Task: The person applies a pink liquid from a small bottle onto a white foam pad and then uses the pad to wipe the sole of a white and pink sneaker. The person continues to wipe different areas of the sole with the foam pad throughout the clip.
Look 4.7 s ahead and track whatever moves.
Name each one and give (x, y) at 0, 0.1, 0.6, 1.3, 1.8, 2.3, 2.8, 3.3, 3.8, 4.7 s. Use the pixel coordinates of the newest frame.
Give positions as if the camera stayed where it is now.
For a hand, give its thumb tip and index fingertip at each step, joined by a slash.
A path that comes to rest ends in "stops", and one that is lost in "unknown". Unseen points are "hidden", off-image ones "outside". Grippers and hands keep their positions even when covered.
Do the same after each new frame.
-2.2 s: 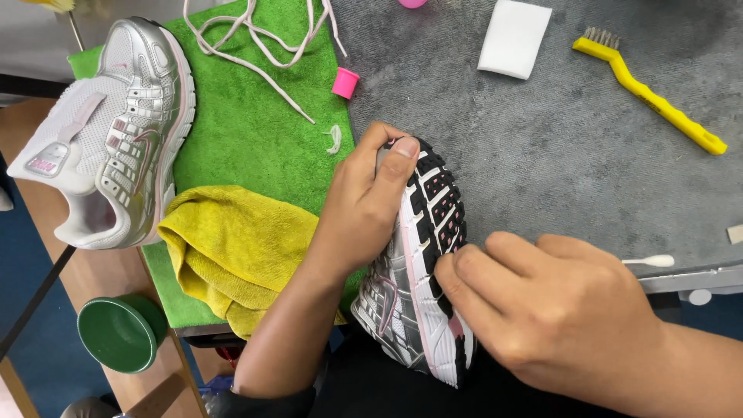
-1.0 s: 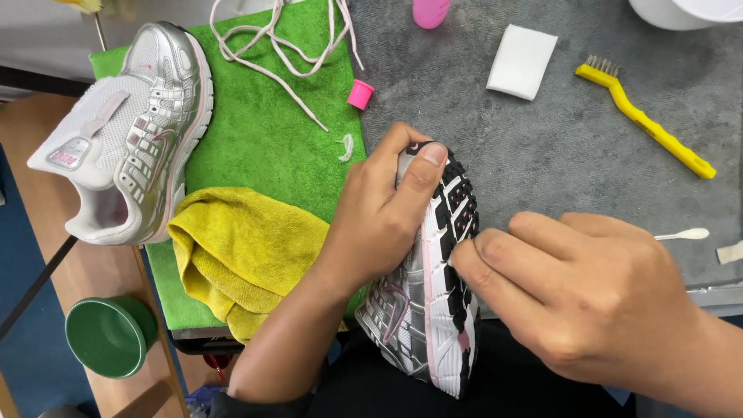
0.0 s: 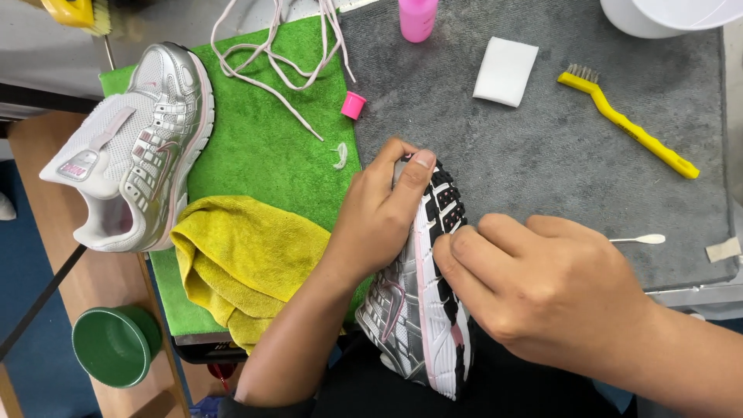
silver, white and pink sneaker with black sole: (425, 279) (427, 280) (442, 286) (437, 294) (429, 293) (430, 294) (442, 294) (430, 291) (425, 288) (422, 277)
cotton swab with small white pad: (450, 238) (453, 237) (500, 267) (463, 269) (470, 244) (457, 261) (529, 255) (460, 299) (441, 277) (465, 284)
left hand: (427, 158)/(423, 173) (428, 161)/(424, 176) (442, 185)/(451, 184) (442, 193)/(447, 188) (447, 184)/(438, 189) (439, 188)/(436, 196) (429, 209)/(452, 188) (420, 183)/(435, 182) (423, 167)/(425, 181) (408, 156)/(410, 175)
right hand: (463, 247)/(473, 265) (469, 246)/(480, 268) (529, 260)/(494, 241) (513, 293)/(475, 262) (480, 263)/(488, 255) (491, 265)/(483, 271) (545, 244)/(518, 219) (486, 309)/(461, 284) (480, 276)/(459, 268) (488, 280)/(482, 281)

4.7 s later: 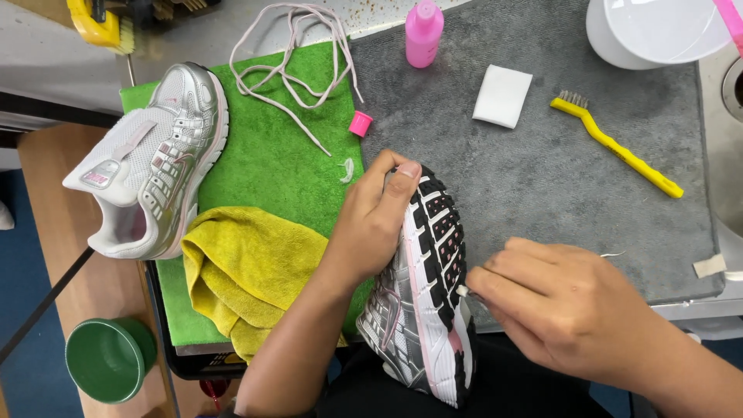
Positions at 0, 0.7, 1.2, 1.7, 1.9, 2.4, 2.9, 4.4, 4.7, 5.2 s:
silver, white and pink sneaker with black sole: (424, 284) (423, 286) (419, 284) (420, 282) (398, 269) (386, 278) (393, 283) (383, 278) (382, 278) (400, 278)
cotton swab with small white pad: (464, 290) (452, 276) (445, 302) (459, 292) (512, 278) (503, 332) (496, 343) (485, 365) (487, 369) (479, 367)
left hand: (411, 170)/(412, 189) (411, 170)/(412, 189) (412, 167)/(406, 192) (399, 165)/(395, 193) (350, 168)/(367, 184) (324, 176)/(358, 173) (338, 186)/(375, 180) (332, 176)/(374, 176) (332, 178)/(374, 180) (364, 176)/(396, 179)
right hand: (486, 287)/(480, 288) (471, 269)/(469, 275) (461, 297)/(471, 308) (495, 297)/(493, 309) (517, 270)/(507, 266) (505, 330)/(501, 322) (502, 338)/(487, 331) (497, 368)/(488, 357) (496, 372)/(493, 363) (494, 381)/(492, 371)

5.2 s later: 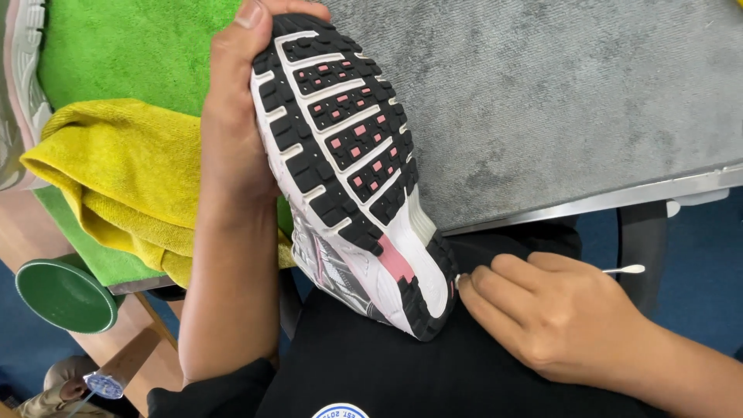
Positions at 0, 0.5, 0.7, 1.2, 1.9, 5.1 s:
silver, white and pink sneaker with black sole: (351, 183) (356, 180) (355, 180) (337, 186) (338, 183) (318, 223)
cotton swab with small white pad: (461, 281) (464, 285) (459, 309) (496, 268) (462, 301) hidden
left hand: (262, 12)/(326, 20) (259, 9)/(320, 28) (262, 9)/(328, 25) (206, 26)/(279, 25) (218, 20)/(291, 22) (133, 45)/(234, 19)
right hand: (480, 296)/(477, 284) (479, 293)/(481, 287) (478, 308)/(472, 306) (506, 272)/(500, 263) (477, 304)/(475, 299) unknown

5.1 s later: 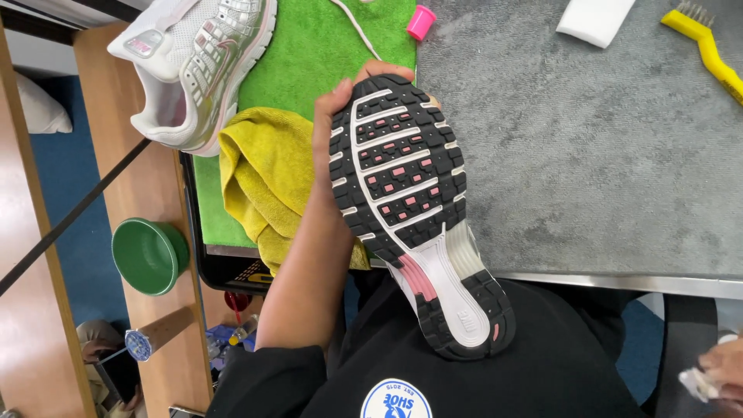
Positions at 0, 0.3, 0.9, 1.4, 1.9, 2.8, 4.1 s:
silver, white and pink sneaker with black sole: (416, 218) (412, 224) (417, 222) (406, 223) (392, 220) (397, 203) (429, 215)
cotton swab with small white pad: hidden (634, 329) (561, 275) (541, 263) (545, 254) (497, 198) (498, 206)
left hand: (350, 81)/(409, 79) (344, 95)/(404, 87) (356, 93)/(413, 85) (345, 104)/(400, 92) (326, 112)/(398, 95) (335, 100)/(403, 93) (392, 108)/(443, 101)

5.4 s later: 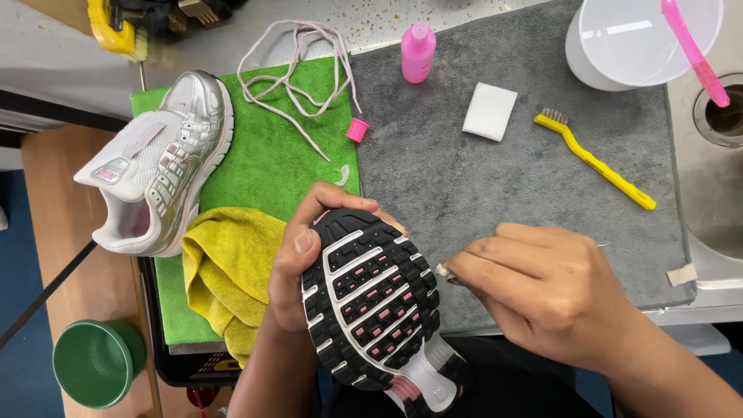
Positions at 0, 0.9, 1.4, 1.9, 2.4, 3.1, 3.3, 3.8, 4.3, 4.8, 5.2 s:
silver, white and pink sneaker with black sole: (378, 311) (379, 311) (396, 304) (403, 297) (410, 300) (372, 285) (368, 285) (371, 285) (363, 282) (366, 284) (370, 281)
cotton swab with small white pad: (445, 272) (479, 257) (442, 263) (440, 251) (430, 252) (524, 204) (524, 210) (505, 246) (474, 325) (456, 338) (456, 360)
left hand: (313, 237)/(365, 212) (317, 225)/(369, 206) (350, 210)/(389, 196) (371, 197)/(401, 191) (382, 185)/(407, 188) (304, 224)/(347, 196) (303, 215)/(343, 193) (283, 189)/(324, 169) (285, 201)/(326, 187) (302, 201)/(327, 195) (310, 197)/(333, 191)
right hand: (466, 269)/(452, 268) (488, 256)/(485, 258) (465, 262)/(454, 265) (465, 249)/(454, 254) (462, 267)/(444, 261) (538, 207)/(531, 207) (538, 214)/(530, 212) (514, 253)/(510, 248) (486, 327)/(477, 321) (466, 351)/(466, 344) (465, 365)/(479, 371)

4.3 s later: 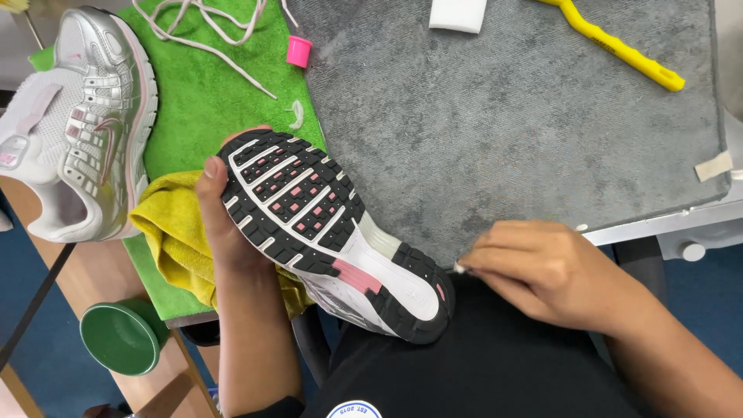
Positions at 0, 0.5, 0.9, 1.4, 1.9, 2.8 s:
silver, white and pink sneaker with black sole: (331, 238) (334, 240) (338, 236) (318, 234) (321, 234) (312, 223)
cotton swab with small white pad: (461, 267) (445, 281) (447, 305) (505, 211) (433, 265) (459, 274)
left hand: (213, 161)/(267, 135) (236, 157)/(271, 145) (243, 151)/(276, 138) (212, 170)/(250, 144) (221, 169)/(254, 145) (219, 165)/(249, 147)
right hand: (474, 269)/(464, 263) (456, 294)/(457, 286) (456, 309)/(472, 313) (513, 208)/(508, 209) (443, 271)/(445, 265) (471, 276)/(464, 266)

